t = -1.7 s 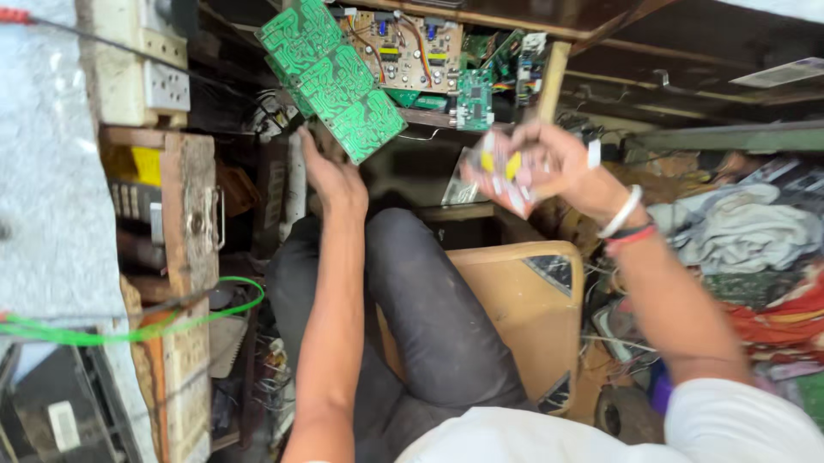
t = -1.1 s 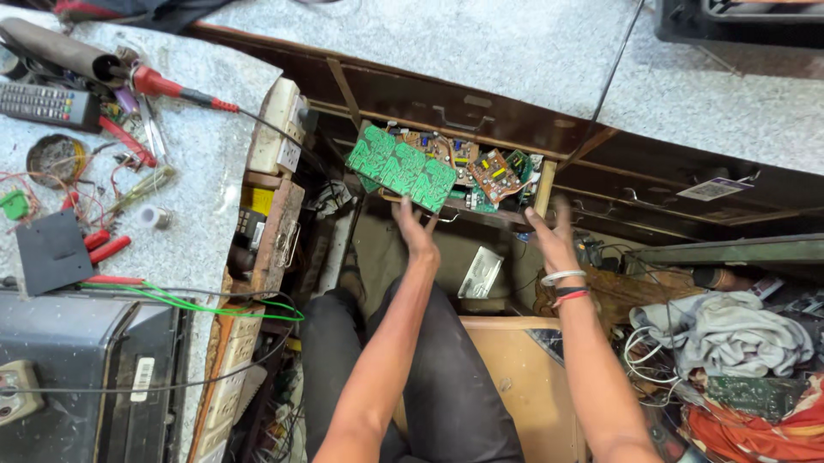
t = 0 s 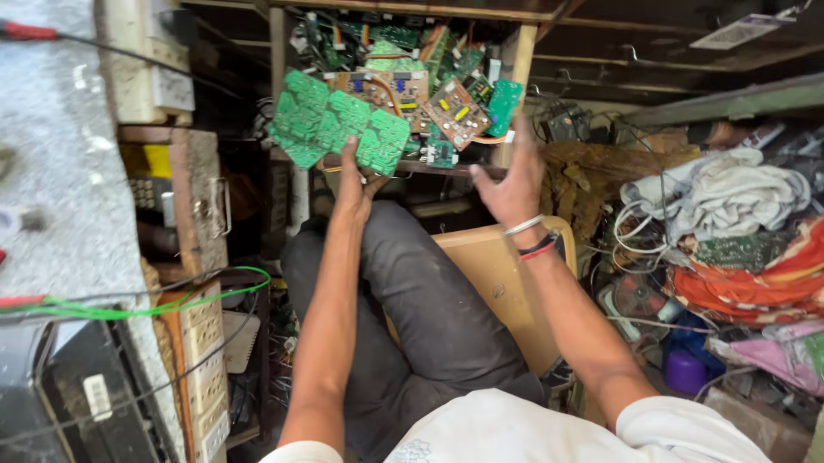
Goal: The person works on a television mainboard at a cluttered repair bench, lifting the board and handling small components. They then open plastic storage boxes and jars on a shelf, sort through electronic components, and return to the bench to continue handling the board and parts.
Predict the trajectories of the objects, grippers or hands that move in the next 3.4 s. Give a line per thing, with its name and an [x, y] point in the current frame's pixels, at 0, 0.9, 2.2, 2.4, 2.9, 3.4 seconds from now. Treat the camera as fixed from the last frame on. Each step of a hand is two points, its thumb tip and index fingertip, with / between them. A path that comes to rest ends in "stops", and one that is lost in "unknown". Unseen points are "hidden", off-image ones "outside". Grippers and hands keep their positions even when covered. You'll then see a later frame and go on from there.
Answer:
wooden drawer of circuit boards: [406, 93] [391, 119] stops
large green three-section circuit panel: [340, 123] [328, 141] [396, 132] [391, 133] [345, 117] [343, 121]
small brown circuit board with yellow parts: [456, 113] [448, 73] hidden hidden hidden hidden
left hand: [352, 126]/[375, 127] [344, 159]/[333, 159] [438, 172]/[425, 91] [435, 170]/[409, 87] [418, 101]/[385, 57] [427, 121]/[439, 92]
right hand: [474, 160]/[527, 107] [457, 105]/[462, 61] unknown

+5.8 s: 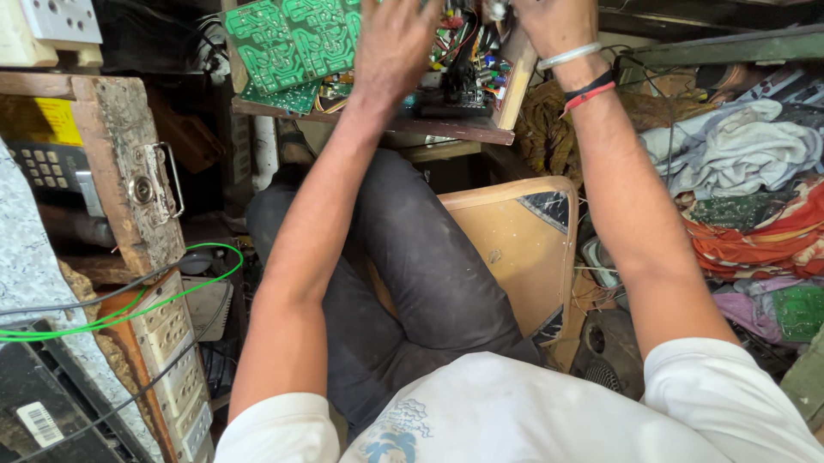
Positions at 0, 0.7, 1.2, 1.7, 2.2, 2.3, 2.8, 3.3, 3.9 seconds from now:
large green three-section circuit panel: hidden [317, 34] [313, 34] [304, 36] [297, 37] stops

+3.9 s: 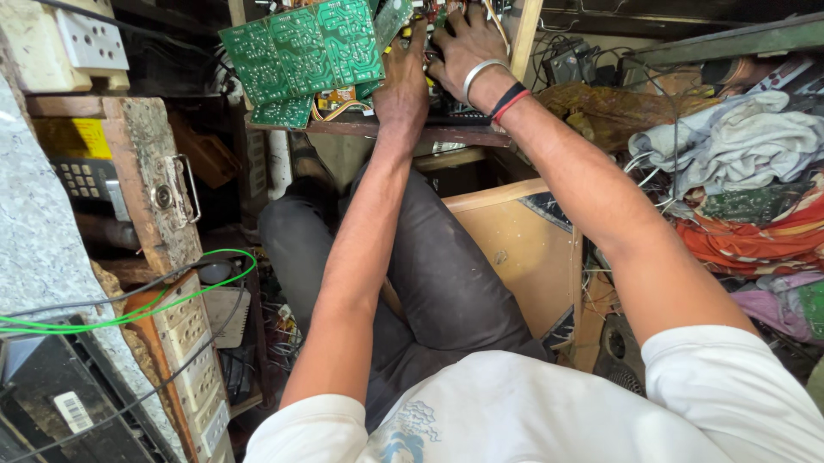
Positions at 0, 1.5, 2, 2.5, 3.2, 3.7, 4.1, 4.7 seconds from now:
small blue converter module: hidden hidden hidden hidden [477, 92] [490, 116] [499, 121] [504, 137]
left hand: [413, 63]/outside [398, 67]/outside [392, 75]/[416, 1] [397, 61]/outside [459, 100]/[457, 46] [472, 126]/[486, 86] [483, 135]/[496, 100] [466, 129]/[497, 161]

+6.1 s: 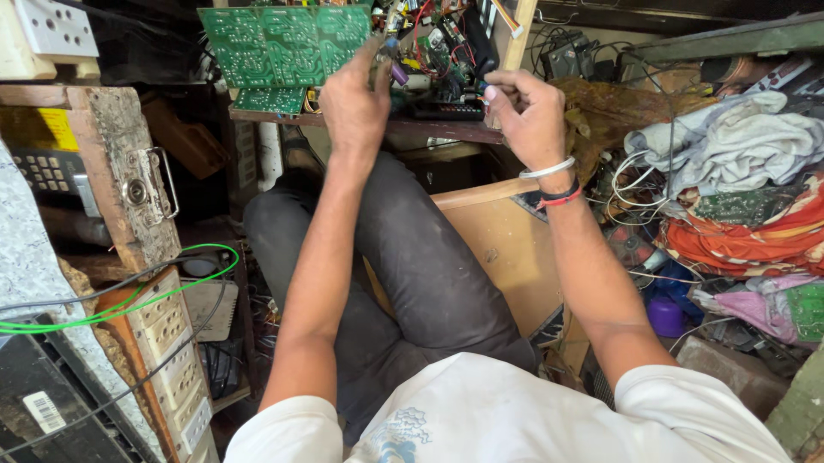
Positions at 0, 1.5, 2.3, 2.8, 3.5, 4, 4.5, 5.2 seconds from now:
wooden drawer of circuit boards: [373, 62] [373, 62] [378, 60] [388, 20] [376, 6] stops
large green three-section circuit panel: [286, 46] [284, 51] [293, 27] stops
left hand: [386, 59]/[378, 31] [389, 47]/[381, 15] [393, 115]/[394, 107] [418, 97]/[397, 71] [219, 285]/[208, 256] outside outside outside
right hand: [488, 89]/[485, 78] [465, 28]/[460, 18] [466, 132]/[468, 99] [476, 99]/[491, 70] [215, 276]/[181, 255] outside outside outside

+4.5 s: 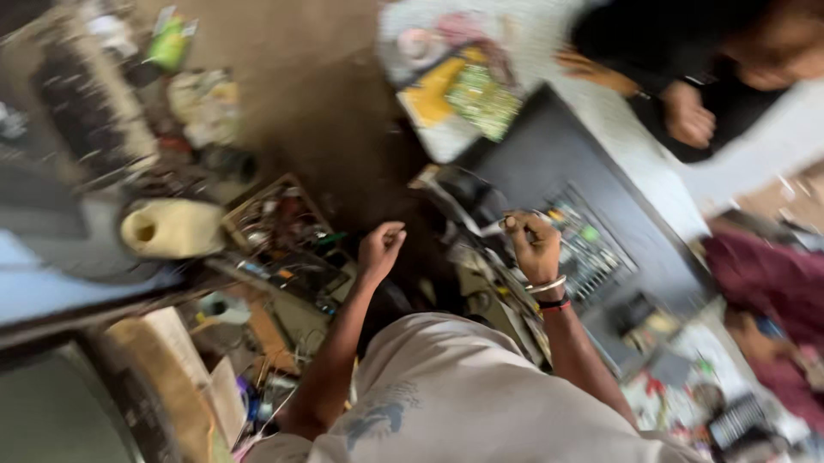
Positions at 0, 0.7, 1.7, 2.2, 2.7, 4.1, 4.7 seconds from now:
green and brown power supply board: [483, 100] [483, 100] [483, 100] [483, 100] hidden [510, 111] [522, 138]
left hand: [407, 226]/[406, 215] [258, 204]/[251, 197] outside outside outside outside outside
right hand: [508, 218]/[504, 222] [350, 103]/[349, 99] outside outside outside [510, 57]/[486, 52] [464, 51]/[449, 47]

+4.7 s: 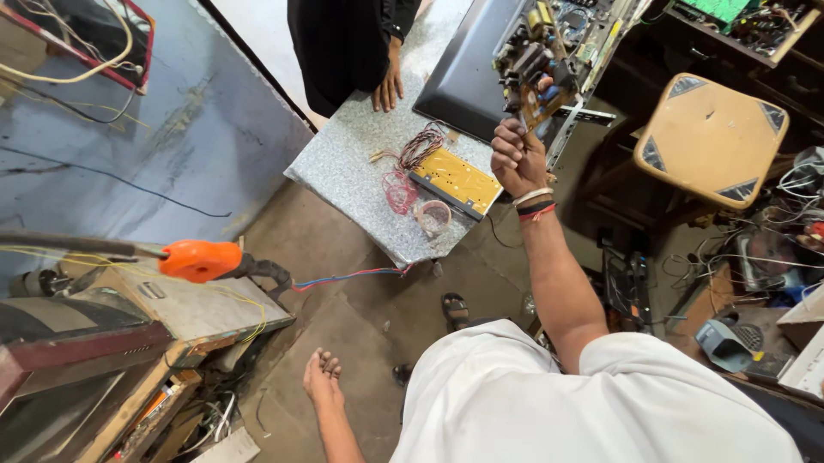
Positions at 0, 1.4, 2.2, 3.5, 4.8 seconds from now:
green and brown power supply board: [536, 64] [465, 168] [465, 168] hidden hidden
left hand: [311, 339]/[317, 333] [331, 326]/[343, 319] [231, 431]/[248, 417] outside outside
right hand: [523, 110]/[524, 123] [534, 212]/[544, 223] [499, 221]/[496, 231] outside outside

